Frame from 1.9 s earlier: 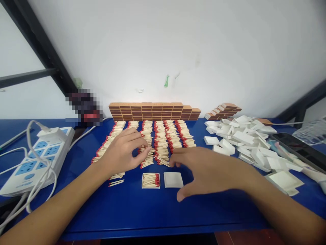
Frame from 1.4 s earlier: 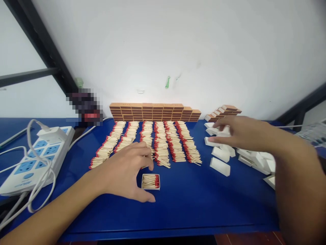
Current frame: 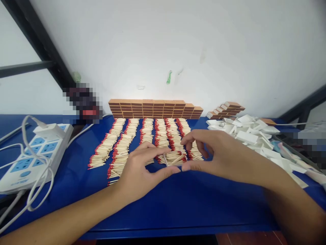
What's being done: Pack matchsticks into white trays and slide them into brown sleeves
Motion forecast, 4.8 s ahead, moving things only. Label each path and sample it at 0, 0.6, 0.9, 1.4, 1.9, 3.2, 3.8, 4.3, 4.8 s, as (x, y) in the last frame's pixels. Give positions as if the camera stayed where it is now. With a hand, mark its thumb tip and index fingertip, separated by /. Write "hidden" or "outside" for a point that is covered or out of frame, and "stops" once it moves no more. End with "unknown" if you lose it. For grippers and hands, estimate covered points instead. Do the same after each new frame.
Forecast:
white matchbox tray: (172, 159) (168, 156) (186, 180) (185, 179) (185, 180) (184, 161) (183, 161) (196, 136) (230, 119)
bunch of red-tipped matchsticks: (172, 158) (168, 155) (186, 180) (185, 179) (185, 180) (183, 164) stops
left hand: (178, 170)/(173, 151) (181, 177)/(165, 152) (177, 186)/(175, 168) (173, 180)/(177, 178) (175, 183)/(174, 181) (172, 178)/(177, 173) (177, 194)/(182, 176) (184, 205)/(189, 171) (184, 203)/(189, 171)
right hand: (182, 166)/(182, 151) (169, 149)/(168, 153) (177, 173)/(174, 174) (187, 189)/(189, 178) (188, 179)/(190, 180) (192, 160)/(187, 160) (190, 167)/(182, 159) (196, 141)/(197, 133) (229, 122)/(229, 117)

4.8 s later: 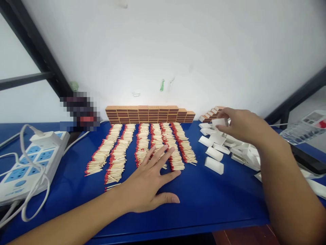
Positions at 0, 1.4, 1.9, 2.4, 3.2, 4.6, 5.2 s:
brown matchbox sleeve: hidden hidden hidden hidden (196, 122) (156, 143) (183, 122)
white tray of matches: hidden hidden hidden hidden (192, 130) (152, 153) (153, 155)
left hand: (179, 204)/(183, 173) (161, 172)/(166, 172) (161, 171)/(166, 172) (161, 173)/(165, 172) (162, 173)/(168, 171) (156, 156)/(156, 145) (160, 161)/(156, 149)

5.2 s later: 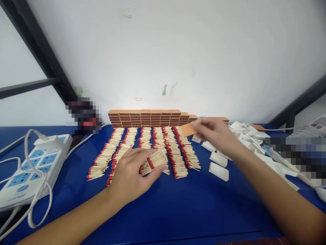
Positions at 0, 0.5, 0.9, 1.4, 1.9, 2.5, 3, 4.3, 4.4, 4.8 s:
brown matchbox sleeve: (188, 129) (192, 118) (194, 114) stops
white tray of matches: (156, 161) (166, 197) (165, 195) (164, 197) (163, 200) stops
brown matchbox sleeve: (198, 130) (198, 130) (198, 130) (197, 131) (175, 140) (154, 153) (156, 153) (194, 113) stops
white tray of matches: (196, 139) (196, 139) (196, 139) (195, 139) (174, 151) (147, 157) (142, 160) (164, 195) (164, 194) (164, 198)
left hand: (163, 167)/(159, 154) (170, 206)/(167, 196) (170, 207)/(171, 191) (174, 212)/(171, 188) (166, 175)/(165, 153) (156, 159)/(152, 148) (161, 161)/(156, 147) (173, 205)/(174, 189) (173, 206)/(173, 190) (177, 215)/(174, 182)

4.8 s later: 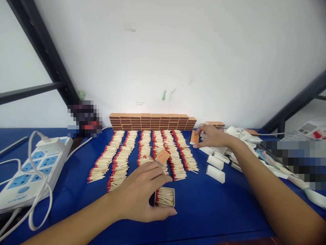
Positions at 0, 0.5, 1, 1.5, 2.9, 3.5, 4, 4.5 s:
brown matchbox sleeve: (195, 137) (193, 136) (159, 154) (178, 128) (193, 115) stops
white tray of matches: (194, 143) (189, 140) (152, 158) (151, 157) (167, 196) stops
brown matchbox sleeve: hidden hidden (196, 134) (196, 134) (196, 134) (196, 134) (198, 127) (158, 155)
white tray of matches: hidden hidden (194, 136) (194, 136) (194, 136) (194, 136) (194, 129) (150, 159)
left hand: (177, 216)/(174, 184) (161, 167)/(162, 160) (155, 161)/(156, 152) (160, 162)/(153, 149) (175, 215)/(176, 187) (174, 216)/(175, 190) (174, 196)/(171, 170) (155, 160)/(155, 151)
right hand: (194, 146)/(196, 135) (187, 140)/(196, 136) (153, 165)/(165, 155) (182, 122)/(185, 131) (195, 115)/(198, 119) (195, 122)/(199, 124) (192, 131)/(200, 128) (151, 167)/(162, 153)

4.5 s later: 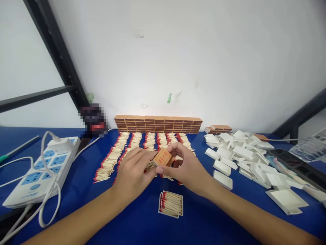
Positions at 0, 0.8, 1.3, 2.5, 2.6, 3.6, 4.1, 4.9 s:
brown matchbox sleeve: (163, 158) (179, 140) (203, 121) (119, 115) stops
white tray of matches: (155, 162) (154, 156) (160, 167) (158, 165) (156, 163) (151, 189) stops
brown matchbox sleeve: (168, 159) (168, 159) (168, 159) (168, 159) (168, 159) (173, 153) (161, 155) (177, 141)
white matchbox tray: hidden hidden hidden hidden hidden (167, 154) (153, 157) (136, 131)
left hand: (160, 163)/(160, 154) (160, 161)/(155, 149) (166, 171)/(164, 159) (163, 168)/(160, 157) (163, 166)/(159, 156) (155, 177)/(153, 172) (156, 161)/(155, 151) (140, 134)/(136, 127)
right hand: (157, 170)/(167, 156) (183, 131)/(185, 140) (205, 118)/(208, 124) (137, 121)/(141, 123) (154, 134)/(157, 135) (171, 162)/(168, 150) (164, 163)/(162, 147) (179, 138)/(182, 145)

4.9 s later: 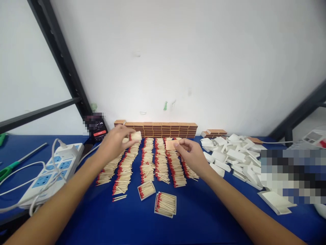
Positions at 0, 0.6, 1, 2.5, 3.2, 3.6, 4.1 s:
brown matchbox sleeve: (172, 145) (175, 144) (154, 135) (130, 122) stops
white matchbox tray: (135, 137) (133, 126) (133, 157) (146, 167) (148, 164) (148, 157) (148, 155)
left hand: (139, 139)/(136, 133) (137, 129)/(132, 126) (135, 161)/(134, 155) (148, 162)/(143, 164) (136, 153)/(134, 155) (143, 160)/(144, 154) (143, 156)/(144, 154)
right hand: (174, 142)/(178, 149) (176, 141)/(179, 148) (153, 132)/(159, 137) (144, 156)/(148, 158) (151, 171)/(146, 160) (151, 163)/(148, 154) (155, 158)/(151, 152)

